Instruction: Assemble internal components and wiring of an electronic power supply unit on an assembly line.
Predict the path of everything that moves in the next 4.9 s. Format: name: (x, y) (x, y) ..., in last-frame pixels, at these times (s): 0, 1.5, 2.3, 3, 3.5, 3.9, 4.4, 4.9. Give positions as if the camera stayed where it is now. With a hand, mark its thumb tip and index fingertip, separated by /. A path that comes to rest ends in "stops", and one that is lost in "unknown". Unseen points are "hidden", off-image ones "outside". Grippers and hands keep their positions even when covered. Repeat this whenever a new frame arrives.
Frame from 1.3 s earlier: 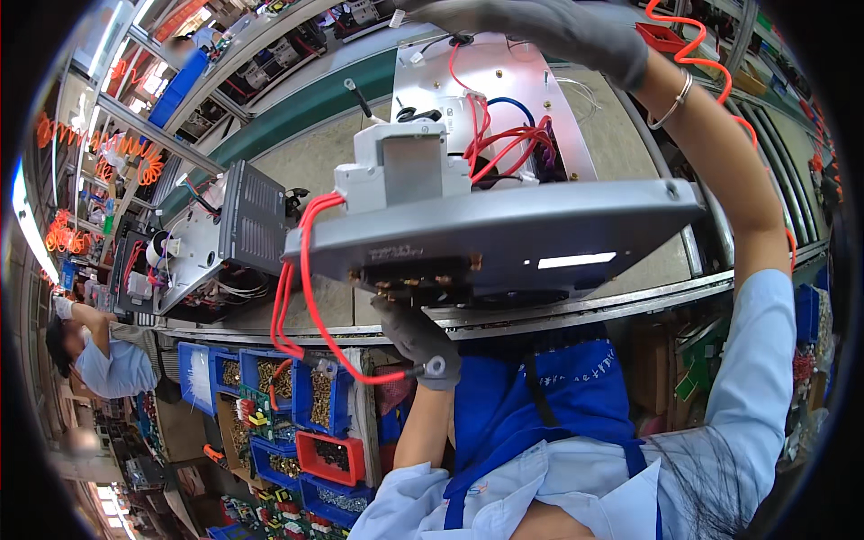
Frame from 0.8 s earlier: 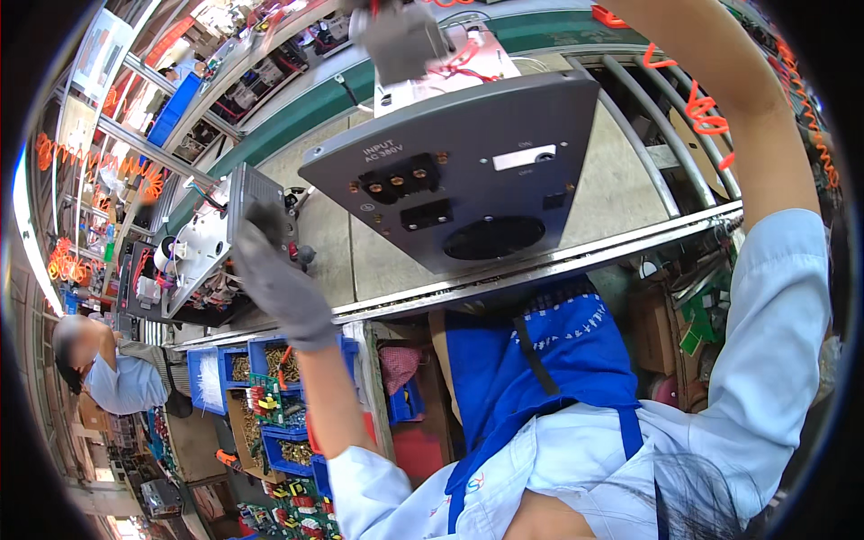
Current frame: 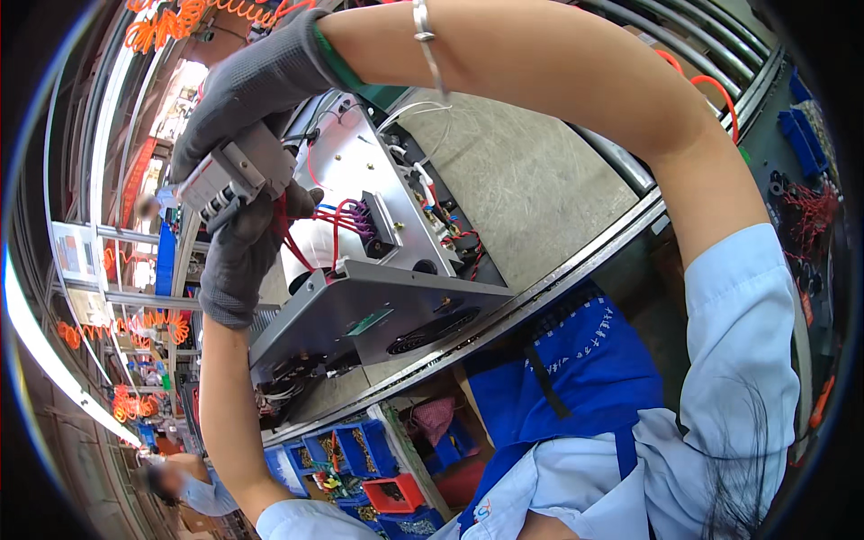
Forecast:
dark grey power supply unit: (371, 290) (371, 293) (412, 231) (446, 173) (403, 223) stops
grey circuit breaker with red wires: (236, 175) (350, 338) (431, 219) (428, 199) stops
left hand: (265, 193)/(293, 172) (394, 346)/(376, 330) (431, 314)/(392, 303) (307, 428)/(296, 429) (317, 443)/(315, 442) (296, 459)/(293, 453) (293, 454)/(293, 452) (268, 436)/(272, 424)
right hand: (183, 153)/(212, 128) (292, 346)/(323, 289) (466, 96)/(443, 90) (540, 12)/(488, 37) (672, 186)/(649, 165) (715, 220)/(696, 210) (740, 253)/(718, 247) (732, 238)/(706, 233)

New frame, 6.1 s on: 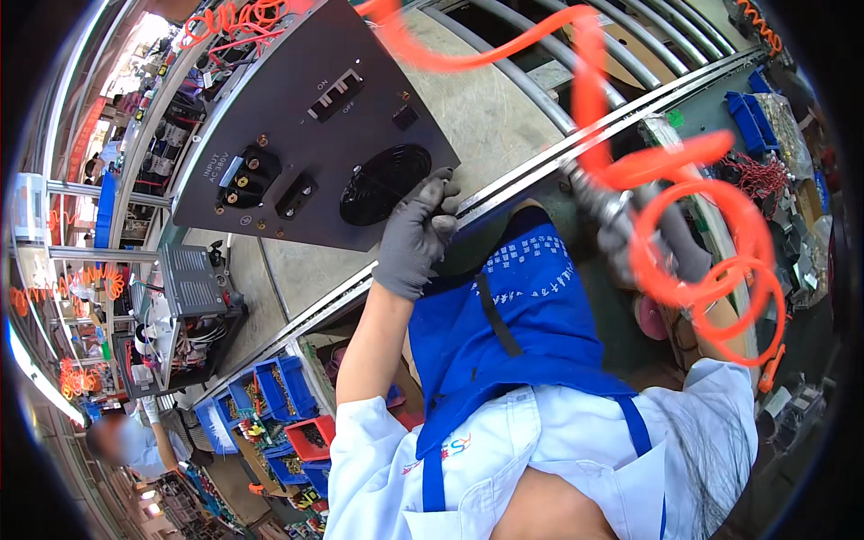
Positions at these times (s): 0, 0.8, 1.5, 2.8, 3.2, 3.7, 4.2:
pneumatic screwdriver with orange hose: (624, 227) (573, 254) (587, 184) (524, 194) (580, 180) (554, 166) (527, 172)
small brass screw: hidden (418, 187) (391, 45) (356, 68) stops
left hand: (431, 183)/(443, 176) (397, 177)/(418, 178) outside/(287, 7) (300, 67)/(312, 60) (236, 9)/outside (247, 10)/(286, 4) (247, 6)/(289, 12)
right hand: (636, 189)/(612, 221) (612, 285)/(546, 254) (667, 220)/(546, 199) (568, 140)/(477, 189) (675, 193)/(510, 181) (657, 186)/(493, 166) (613, 194)/(475, 174)

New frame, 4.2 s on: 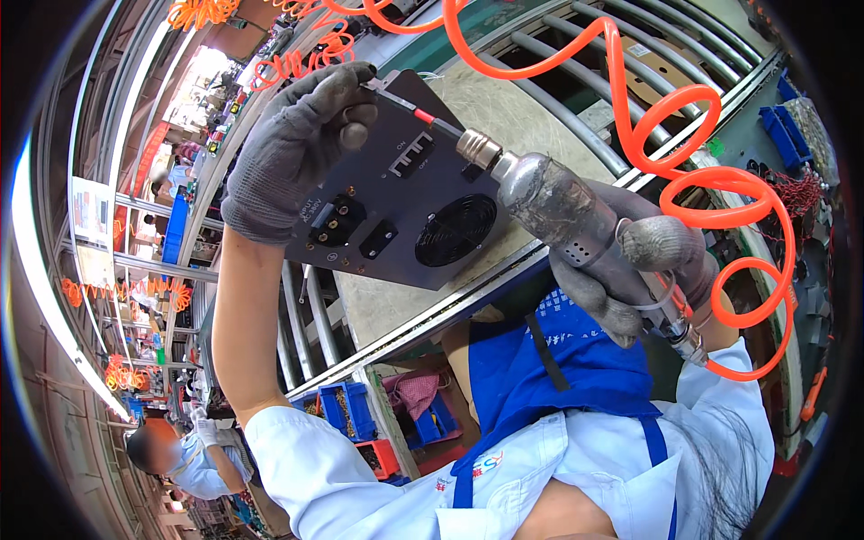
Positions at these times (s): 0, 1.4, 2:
dark grey power supply unit: (398, 196) (398, 196) (372, 196)
pneumatic screwdriver with orange hose: (567, 223) (550, 228) (535, 290)
small brass screw: (365, 85) (329, 80) (383, 181)
left hand: (330, 71)/(365, 76) (309, 42)/(347, 49) (381, 138)/(401, 86)
right hand: (629, 239)/(530, 224) (621, 282)/(521, 223) (537, 337)/(519, 267)

